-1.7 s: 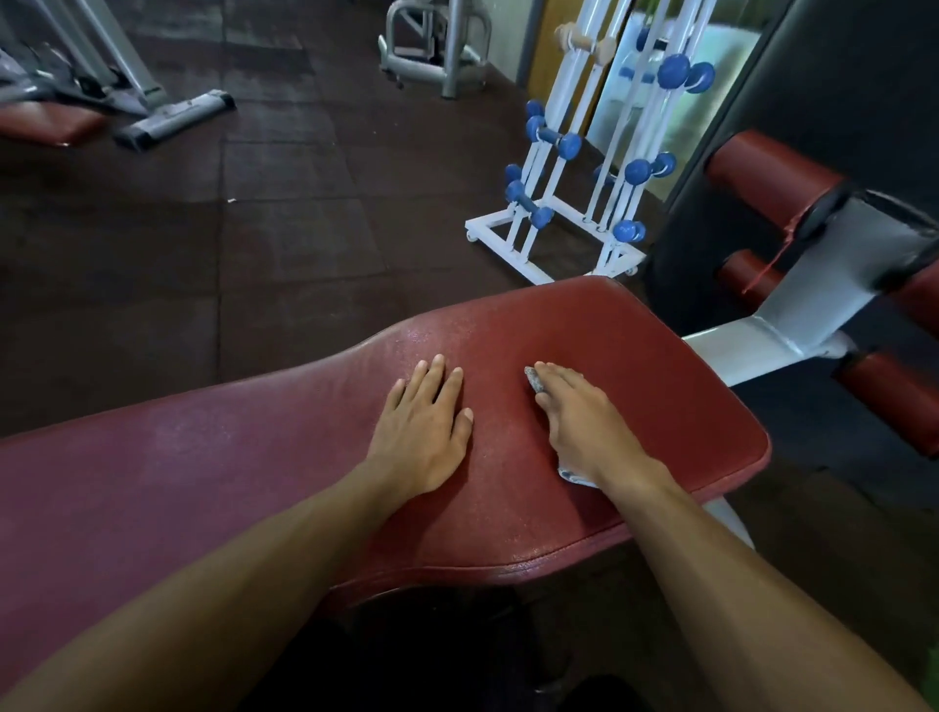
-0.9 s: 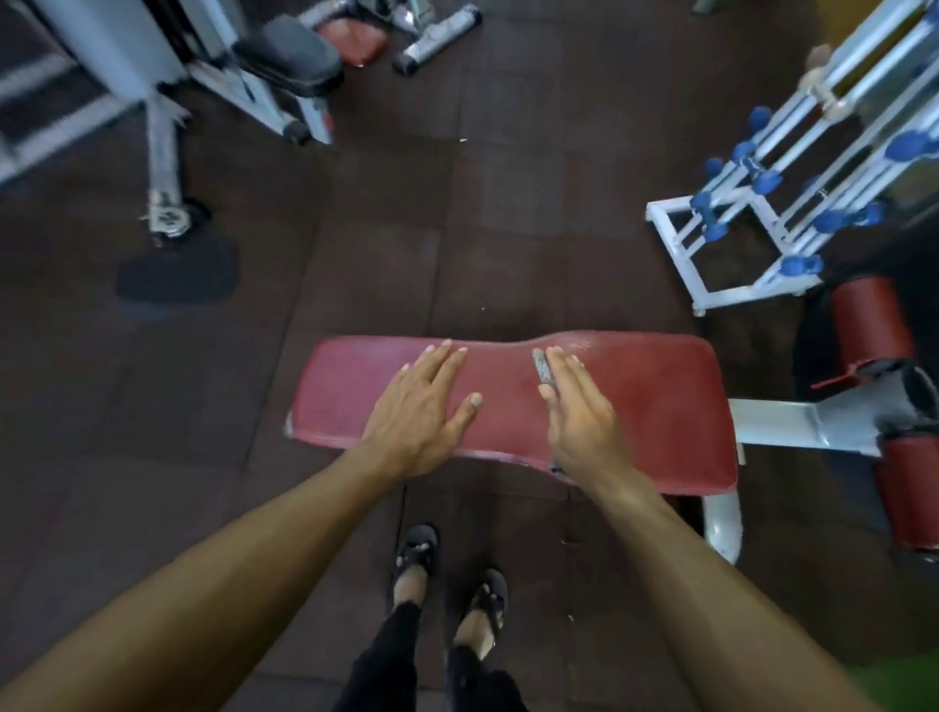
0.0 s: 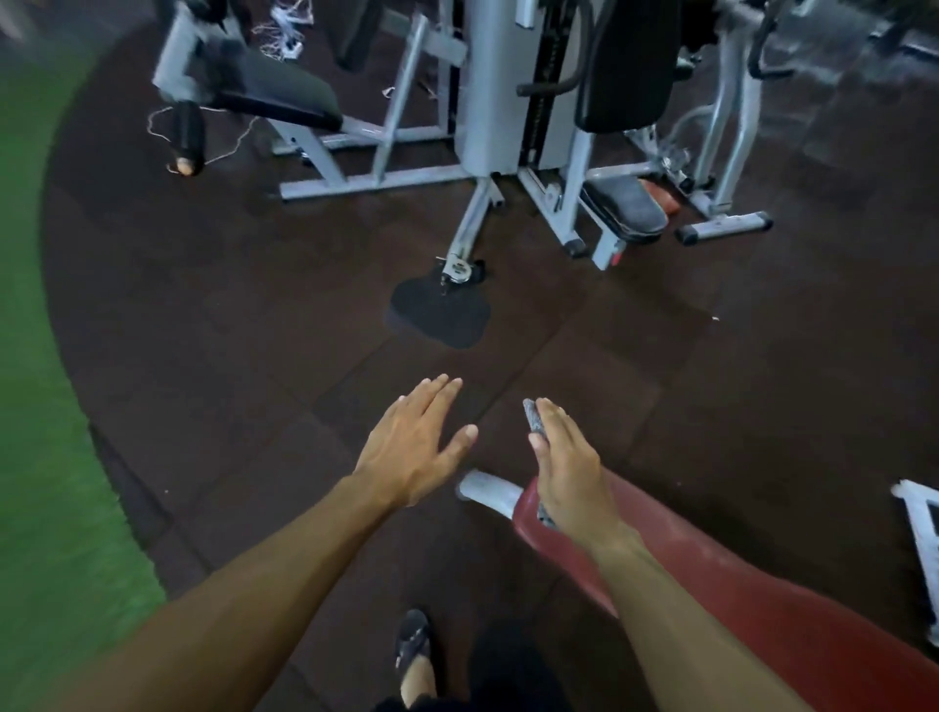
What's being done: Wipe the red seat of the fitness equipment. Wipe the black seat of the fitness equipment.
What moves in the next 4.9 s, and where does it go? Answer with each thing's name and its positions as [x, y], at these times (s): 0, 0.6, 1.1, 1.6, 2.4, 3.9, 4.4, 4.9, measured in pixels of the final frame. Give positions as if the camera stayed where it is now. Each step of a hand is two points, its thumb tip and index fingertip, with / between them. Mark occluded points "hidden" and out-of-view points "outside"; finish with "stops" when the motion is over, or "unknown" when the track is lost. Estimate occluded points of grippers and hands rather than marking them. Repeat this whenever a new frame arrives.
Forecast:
small grey rag: [540, 461] [467, 275] [549, 193] [663, 178] [744, 128] [639, 189] [648, 198] [641, 198]
left hand: [472, 426]/[456, 376] [419, 241]/[405, 221] [523, 158]/[522, 140] [646, 149]/[651, 135] [718, 111]/[707, 105] [623, 194]/[612, 184] stops
right hand: [537, 436]/[540, 404] [463, 251]/[466, 234] [551, 178]/[560, 168] [670, 162]/[680, 159] [744, 116]/[745, 111] [634, 184]/[632, 175] [643, 195]/[637, 184] [635, 200]/[627, 188]

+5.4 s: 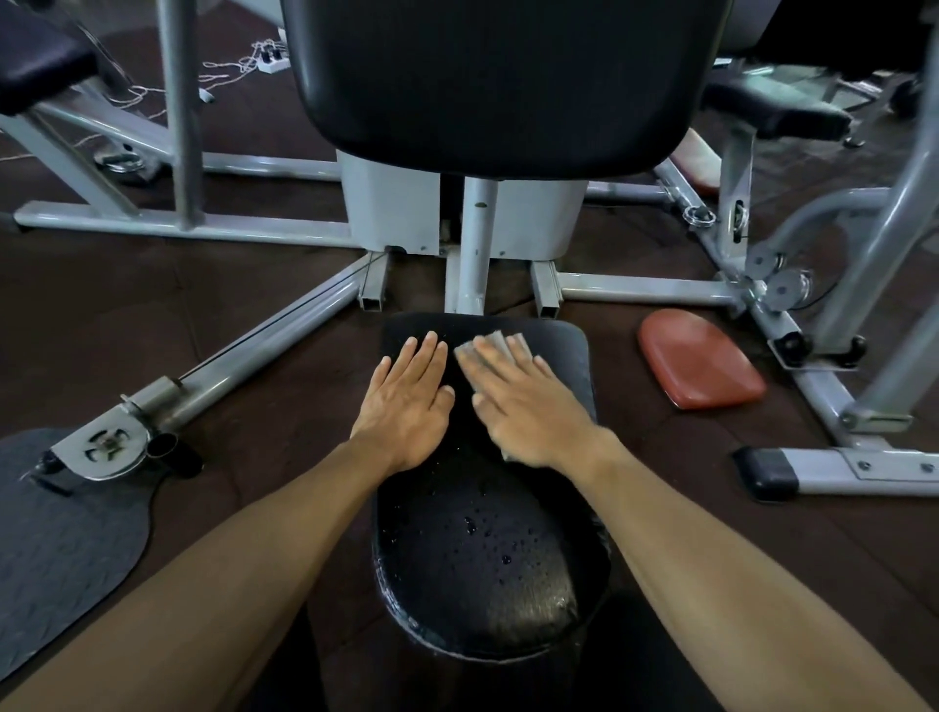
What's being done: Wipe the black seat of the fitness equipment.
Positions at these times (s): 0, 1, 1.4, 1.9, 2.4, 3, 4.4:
small grey rag: [503, 391] [547, 434] [558, 515] [533, 572] [491, 552] [502, 557] [489, 478]
left hand: [445, 382]/[439, 336] [449, 386]/[441, 340] [447, 386]/[439, 340] [448, 386]/[440, 340] [447, 384]/[440, 339] [448, 385]/[441, 339] [440, 390]/[424, 350]
right hand: [481, 387]/[468, 339] [525, 426]/[517, 378] [544, 508]/[528, 442] [507, 579]/[497, 499] [445, 575]/[448, 492] [459, 584]/[464, 498] [452, 453]/[460, 397]

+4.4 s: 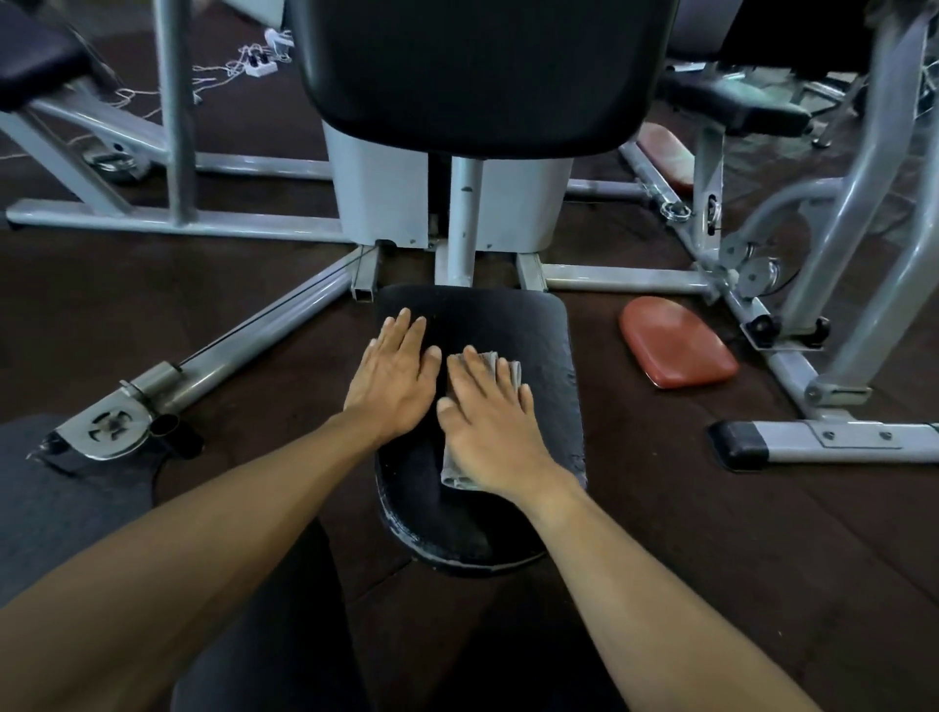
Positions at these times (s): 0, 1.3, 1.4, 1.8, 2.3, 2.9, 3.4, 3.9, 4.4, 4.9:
small grey rag: [480, 420] [423, 340] [450, 349] [399, 326] [420, 348] [436, 397] [449, 468] [428, 480] [522, 467] [526, 444]
left hand: [434, 347]/[419, 314] [455, 332]/[440, 289] [481, 345]/[470, 298] [419, 313]/[405, 280] [444, 340]/[434, 299] [460, 388]/[450, 337] [489, 456]/[467, 394] [459, 472]/[454, 403] [564, 459]/[537, 396] [449, 363]/[435, 322]
right hand: [447, 396]/[453, 351] [512, 363]/[523, 327] [508, 363]/[517, 326] [508, 364]/[516, 327] [510, 364]/[516, 329] [510, 365]/[516, 330] [511, 365]/[517, 329] [514, 368]/[520, 332] [538, 338]/[534, 323] [466, 439]/[475, 387]

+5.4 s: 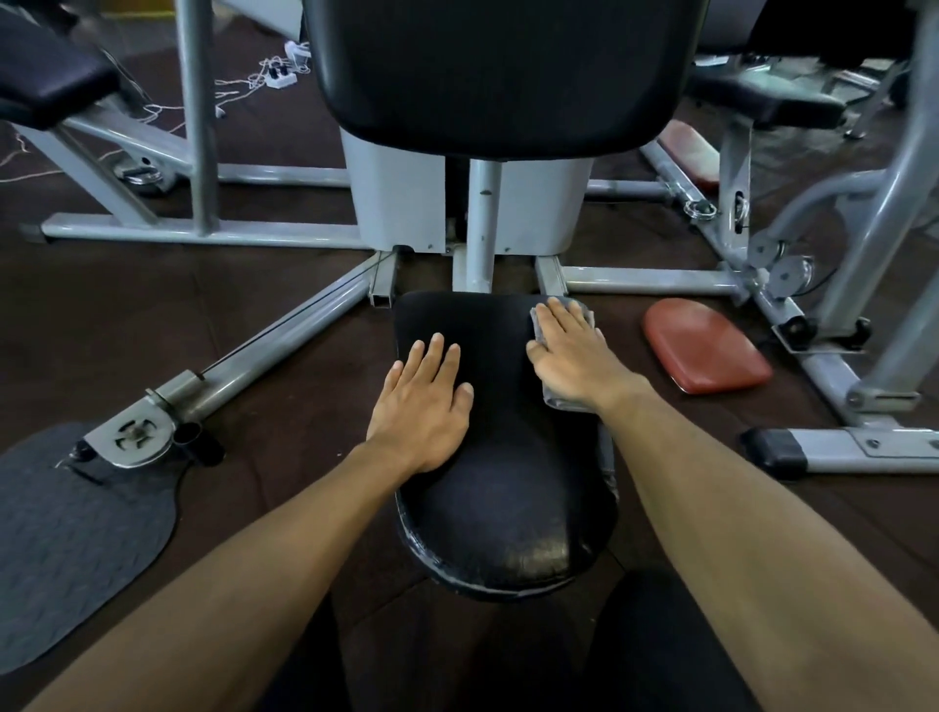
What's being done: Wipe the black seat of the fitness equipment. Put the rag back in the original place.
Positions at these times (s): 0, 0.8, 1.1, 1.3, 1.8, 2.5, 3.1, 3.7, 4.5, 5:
small grey rag: [568, 355] [556, 427] [556, 425] [554, 424] [557, 395] hidden hidden hidden hidden outside
left hand: [464, 382]/[452, 338] [462, 383]/[452, 339] [462, 383]/[453, 341] [462, 382]/[453, 340] [473, 360]/[450, 307] unknown
right hand: [536, 341]/[543, 306] [521, 400]/[533, 353] [531, 400]/[535, 358] [541, 402]/[536, 356] [568, 390]/[544, 315] unknown

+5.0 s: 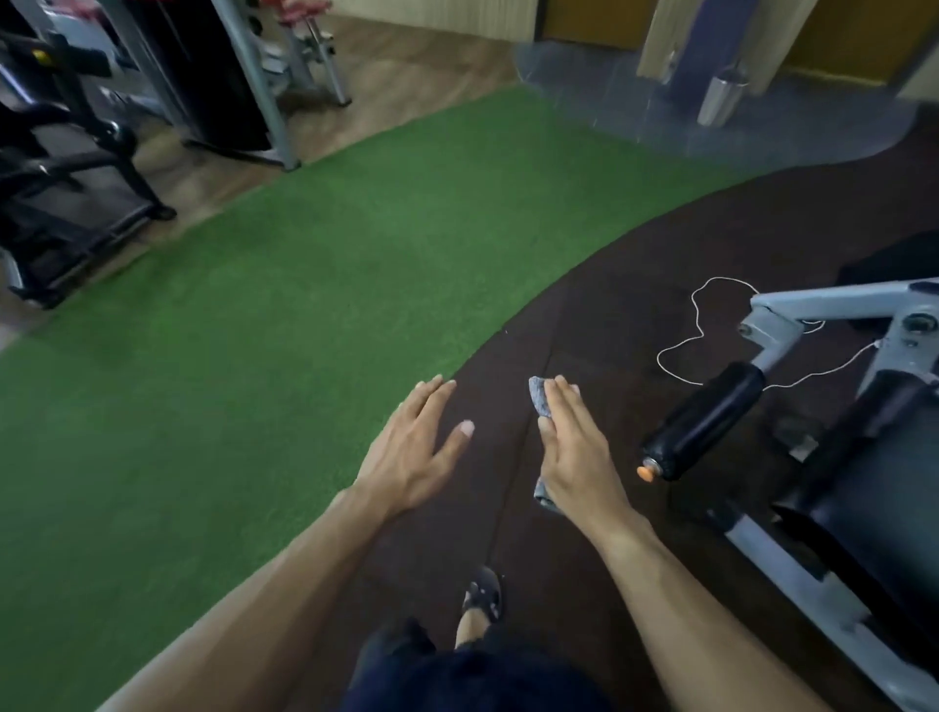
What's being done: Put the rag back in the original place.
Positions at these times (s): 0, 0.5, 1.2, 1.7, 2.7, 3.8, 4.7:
small grey rag: [544, 443] [572, 204] [670, 64] [712, 14] outside outside outside
left hand: [467, 420]/[450, 376] [525, 176]/[516, 160] [649, 39]/[640, 37] outside outside outside outside
right hand: [547, 416]/[550, 379] [574, 184]/[582, 167] [673, 52]/[679, 43] outside outside outside outside

